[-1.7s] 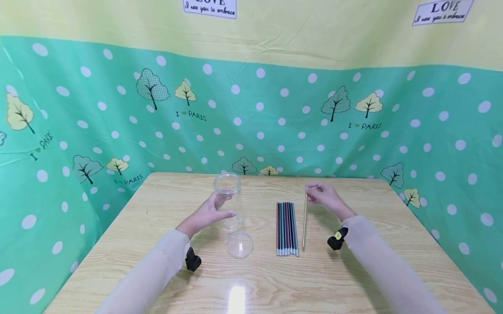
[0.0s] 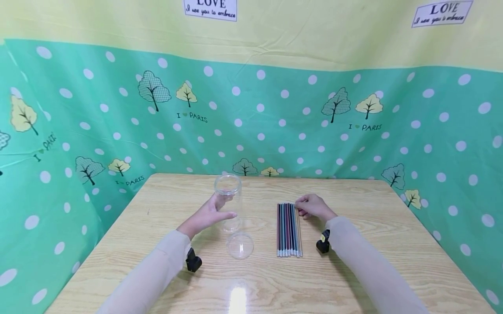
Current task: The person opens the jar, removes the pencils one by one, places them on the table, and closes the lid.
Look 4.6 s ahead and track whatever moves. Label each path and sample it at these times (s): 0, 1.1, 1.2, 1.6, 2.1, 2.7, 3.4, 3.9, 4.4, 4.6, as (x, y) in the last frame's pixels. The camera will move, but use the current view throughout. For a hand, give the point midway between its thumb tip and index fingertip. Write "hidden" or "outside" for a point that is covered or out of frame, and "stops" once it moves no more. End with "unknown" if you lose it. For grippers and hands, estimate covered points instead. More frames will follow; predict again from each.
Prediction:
right hand: (294, 205) (293, 205) (293, 205) (295, 202) (286, 198) (266, 207) (242, 242) (237, 248) (235, 250) (234, 251)

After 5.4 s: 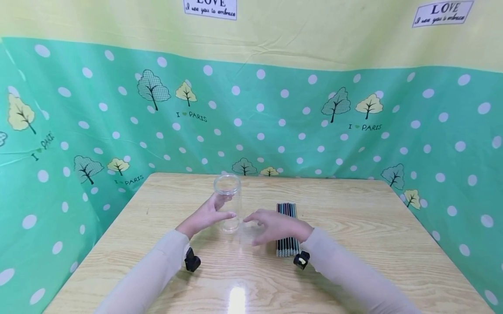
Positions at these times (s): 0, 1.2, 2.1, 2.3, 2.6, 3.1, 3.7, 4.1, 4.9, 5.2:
clear round jar lid: (251, 232) (249, 190) (231, 181) (229, 181) stops
right hand: (244, 236) (245, 192) (227, 185) (225, 184) stops

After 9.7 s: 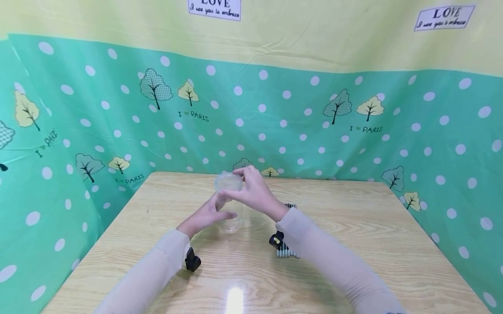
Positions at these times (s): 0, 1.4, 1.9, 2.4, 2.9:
right hand: (224, 184) (226, 181) (225, 182) (228, 181) (245, 186)

